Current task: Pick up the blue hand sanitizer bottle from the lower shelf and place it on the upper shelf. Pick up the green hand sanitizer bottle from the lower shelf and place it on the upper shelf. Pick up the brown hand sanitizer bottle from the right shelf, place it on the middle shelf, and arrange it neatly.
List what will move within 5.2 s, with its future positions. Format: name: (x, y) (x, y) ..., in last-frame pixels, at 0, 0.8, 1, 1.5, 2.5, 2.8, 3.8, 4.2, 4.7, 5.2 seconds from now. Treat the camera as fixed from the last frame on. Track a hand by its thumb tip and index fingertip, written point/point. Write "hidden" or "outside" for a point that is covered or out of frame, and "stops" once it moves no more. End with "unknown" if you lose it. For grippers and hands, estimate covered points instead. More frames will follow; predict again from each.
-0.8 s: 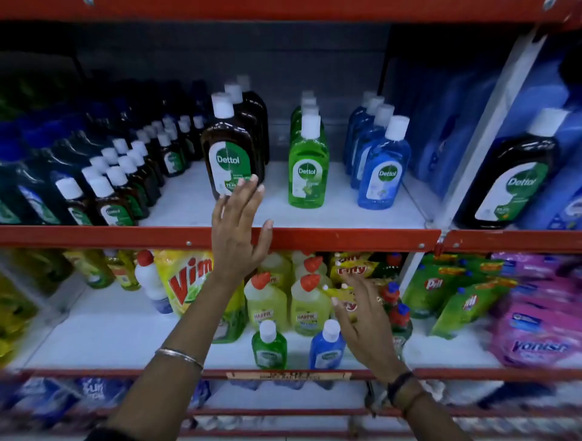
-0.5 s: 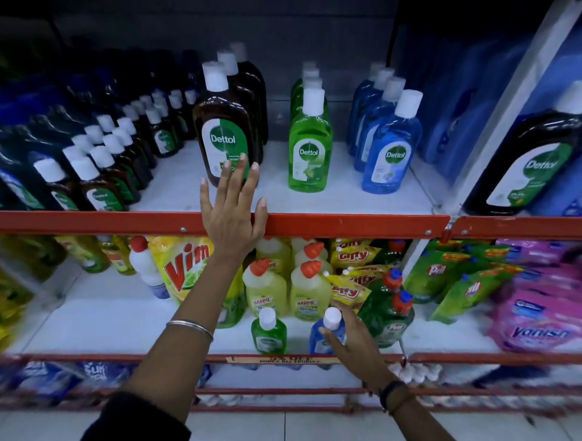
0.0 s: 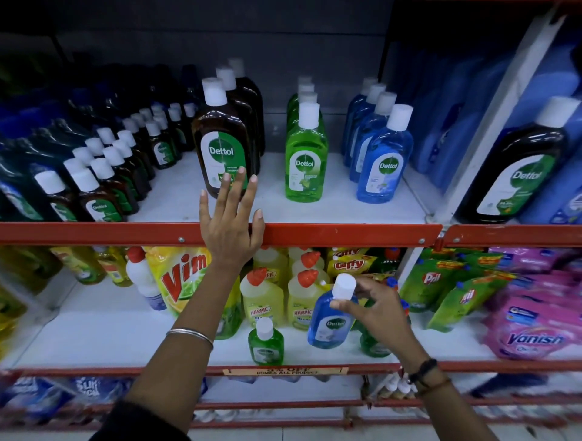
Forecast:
blue Dettol bottle: (332, 316) (402, 170) (393, 178) stops
green Dettol bottle: (266, 345) (266, 345) (266, 345) (266, 345) (271, 321) (291, 232) (306, 174) stops
large brown Dettol bottle: (519, 168) (519, 168) (519, 168) (519, 168) (519, 168) (519, 168) (519, 168) (519, 168) (519, 168) (546, 157)
left hand: (256, 204)/(249, 172) (252, 199)/(242, 165) (252, 199)/(241, 165) (244, 205)/(236, 171) (237, 205)/(231, 176) (238, 206)/(231, 176) (236, 205)/(232, 178) (236, 206)/(231, 181) (235, 209)/(227, 181) (228, 208)/(217, 179)
right hand: (332, 303)/(336, 282) (421, 126)/(415, 118) (405, 137)/(402, 126) (377, 195)/(395, 162) (266, 310)/(276, 303) (301, 197)/(300, 177) (303, 150)/(317, 124) (475, 143)/(505, 122) (475, 174)/(568, 160) (484, 160)/outside

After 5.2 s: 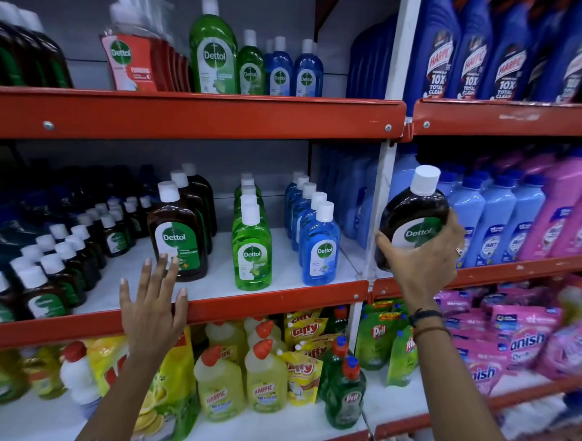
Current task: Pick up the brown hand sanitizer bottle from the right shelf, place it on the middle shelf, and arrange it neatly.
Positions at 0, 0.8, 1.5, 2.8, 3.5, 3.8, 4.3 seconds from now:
large brown Dettol bottle: (414, 224) (182, 246) (172, 251) stops
left hand: (180, 288)/(170, 261) (136, 289)/(130, 260) (113, 262)/(127, 236) (225, 243)/(235, 226) (298, 256)/(304, 234) (297, 243)/(305, 230) (297, 243)/(309, 231)
right hand: (377, 229)/(449, 211) (133, 254)/(215, 219) (191, 243)/(202, 237) (283, 246)/(268, 230) (360, 247)/(350, 227) (370, 240)/(340, 229) (372, 237)/(342, 229)

